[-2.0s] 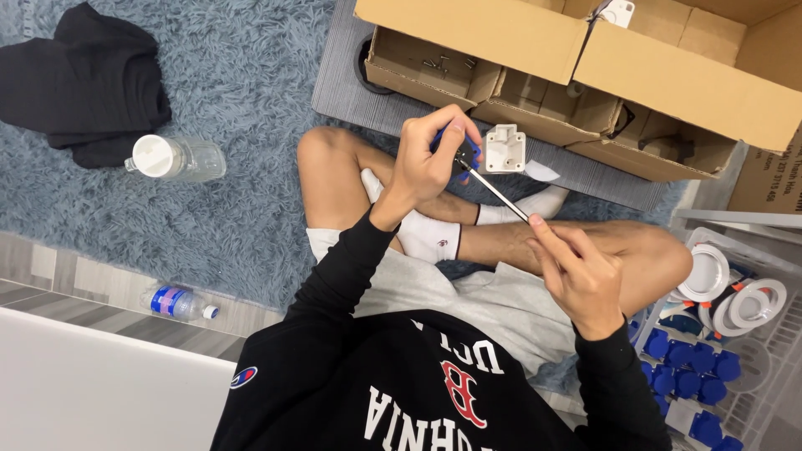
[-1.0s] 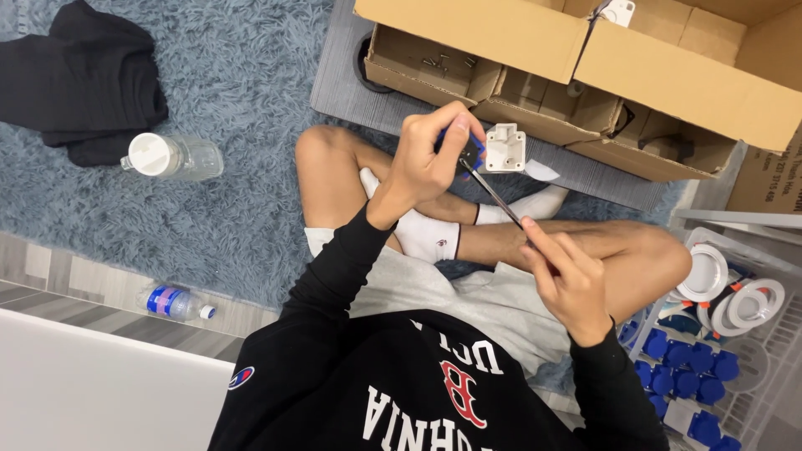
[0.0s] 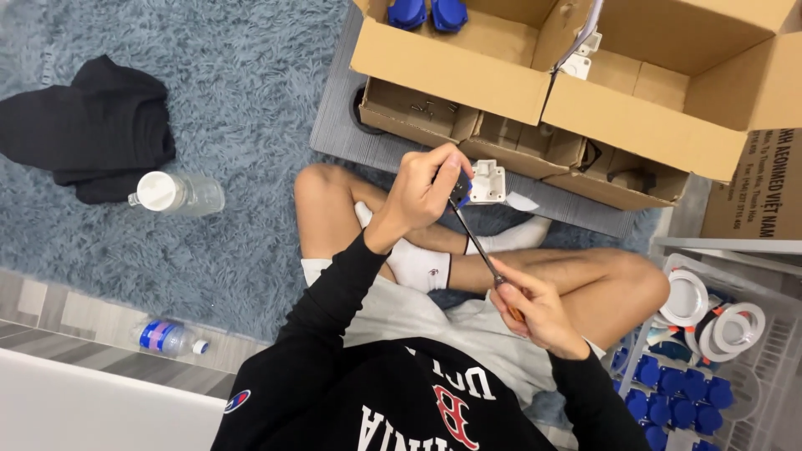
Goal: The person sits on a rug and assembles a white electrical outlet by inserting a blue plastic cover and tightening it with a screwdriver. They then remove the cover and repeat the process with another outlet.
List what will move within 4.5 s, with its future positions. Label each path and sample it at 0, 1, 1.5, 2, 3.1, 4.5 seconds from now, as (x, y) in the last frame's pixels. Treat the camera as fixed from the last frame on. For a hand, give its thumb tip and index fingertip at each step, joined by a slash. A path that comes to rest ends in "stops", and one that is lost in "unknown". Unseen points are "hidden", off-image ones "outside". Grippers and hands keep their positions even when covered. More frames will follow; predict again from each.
blue and black socket with flip cover: (457, 189) (450, 192) (449, 195) (424, 191) (469, 228) (500, 273)
orange-handled screwdriver: (487, 262) (479, 252) (485, 258) (477, 245) (513, 224) (513, 224)
left hand: (454, 157)/(471, 178) (445, 151)/(465, 175) (443, 160)/(465, 177) (430, 189)/(439, 171) (457, 204)/(487, 205) (489, 247)/(503, 271)
right hand: (508, 284)/(496, 260) (491, 284)/(487, 258) (494, 282)/(488, 256) (489, 262)/(491, 250) (483, 261)/(500, 227) (549, 274)/(521, 252)

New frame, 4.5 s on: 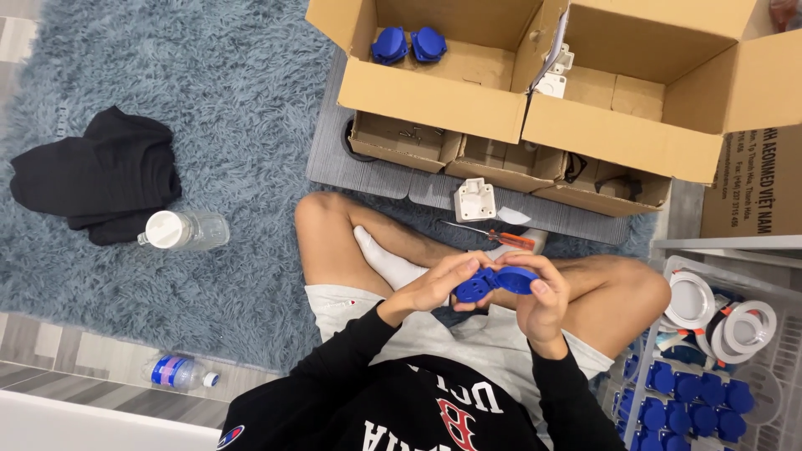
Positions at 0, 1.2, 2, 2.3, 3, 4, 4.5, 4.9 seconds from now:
blue and black socket with flip cover: (489, 283) (472, 258) (475, 257) (471, 253) (469, 253) (476, 254) stops
left hand: (474, 258)/(490, 281) (475, 289)/(477, 238) (471, 276)/(476, 237) (470, 278)/(471, 229) (467, 269)/(469, 232) (468, 275)/(474, 238) (470, 281)/(471, 242) (465, 277)/(469, 235)
right hand: (536, 282)/(509, 262) (493, 267)/(496, 235) (492, 260)/(482, 240) (481, 265)/(486, 241) (479, 272)/(491, 242) (493, 263)/(493, 240) (489, 267)/(493, 245) (490, 272)/(501, 244)

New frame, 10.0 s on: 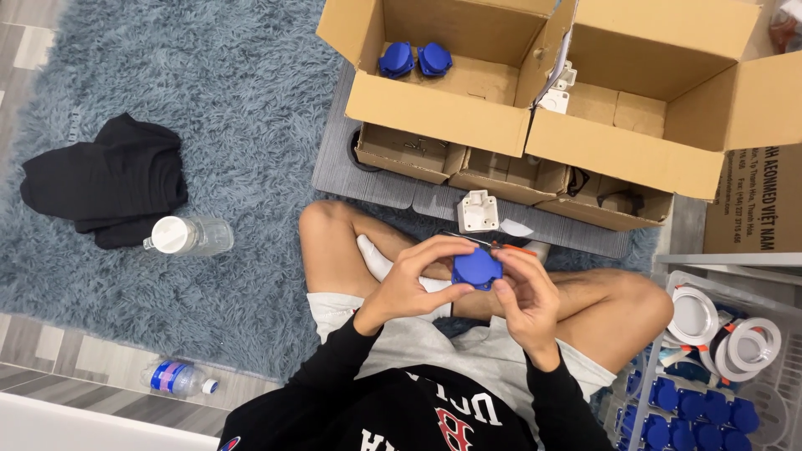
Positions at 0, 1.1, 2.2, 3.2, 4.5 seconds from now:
blue and black socket with flip cover: (476, 268) (477, 266) (475, 267) (472, 263) (472, 45)
left hand: (473, 288)/(474, 249) (471, 290)/(471, 246) (474, 288)/(475, 256) (469, 283)/(469, 242) (464, 131)/(455, 93)
right hand: (495, 276)/(497, 253) (496, 280)/(496, 251) (491, 274)/(492, 250) (482, 280)/(490, 262) (462, 247)/(474, 219)

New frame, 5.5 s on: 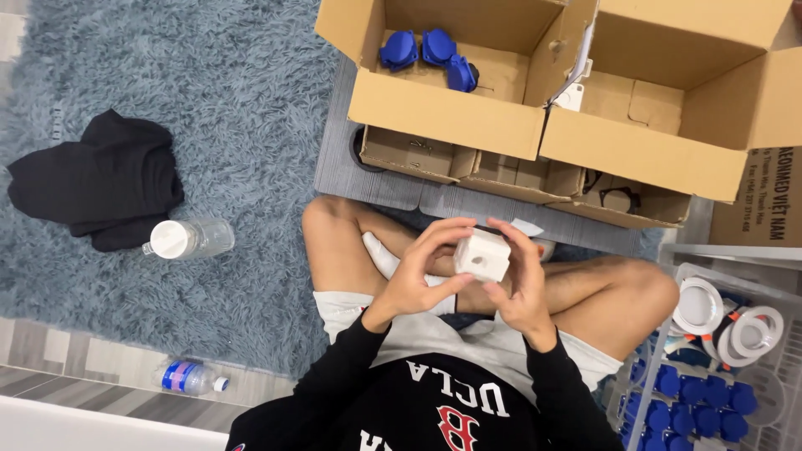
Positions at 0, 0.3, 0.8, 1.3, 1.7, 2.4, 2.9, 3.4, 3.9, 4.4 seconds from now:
white plastic outlet housing: (482, 256) (484, 241) (475, 233) (484, 237) (481, 226) stops
small white wipe: (528, 227) (528, 227) (528, 227) (528, 227) (528, 227) (519, 230) (493, 229) stops
left hand: (474, 279)/(474, 230) (473, 270)/(470, 213) (477, 257)/(463, 203) (496, 251)/(477, 202) (487, 243)/(472, 204) (483, 246)/(471, 205) (482, 248)/(477, 205) stops
right hand: (479, 287)/(501, 224) (481, 267)/(500, 219) (484, 264)/(488, 217) (517, 251)/(507, 221) (515, 242)/(529, 222) (522, 240)/(522, 229) (503, 239)/(499, 228) (497, 239)/(489, 232) (500, 242)/(491, 237) (504, 243)/(494, 237)

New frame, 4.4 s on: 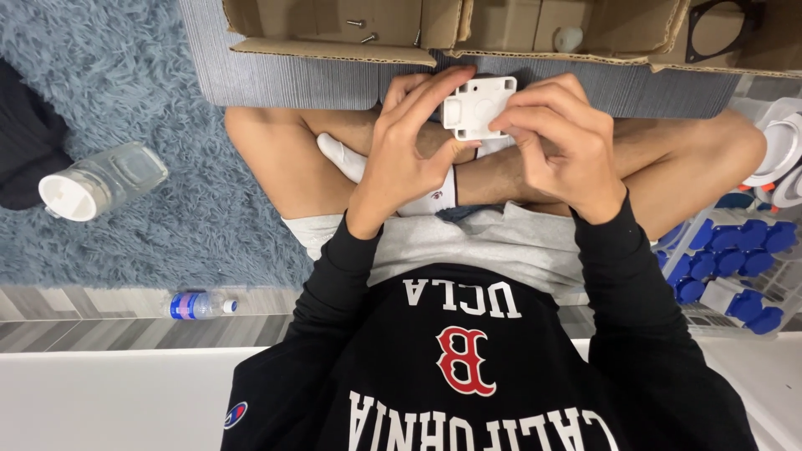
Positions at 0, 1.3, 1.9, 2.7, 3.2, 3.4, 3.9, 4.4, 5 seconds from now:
white plastic outlet housing: (480, 108) (476, 122) (469, 122) (466, 120) (468, 113) (475, 111) (476, 108) (487, 112) (483, 115)
small white wipe: (493, 120) (476, 92) (467, 99) (489, 104) (502, 107) (507, 108) (550, 123) (554, 117) (469, 111)
right hand: (512, 130)/(497, 126) (488, 98)/(484, 83) (486, 96)/(476, 90) (480, 101)/(473, 93) (481, 95)/(474, 87) (515, 107)/(512, 101) (551, 120)/(560, 116) (549, 118)/(557, 102) (472, 105)/(469, 99)

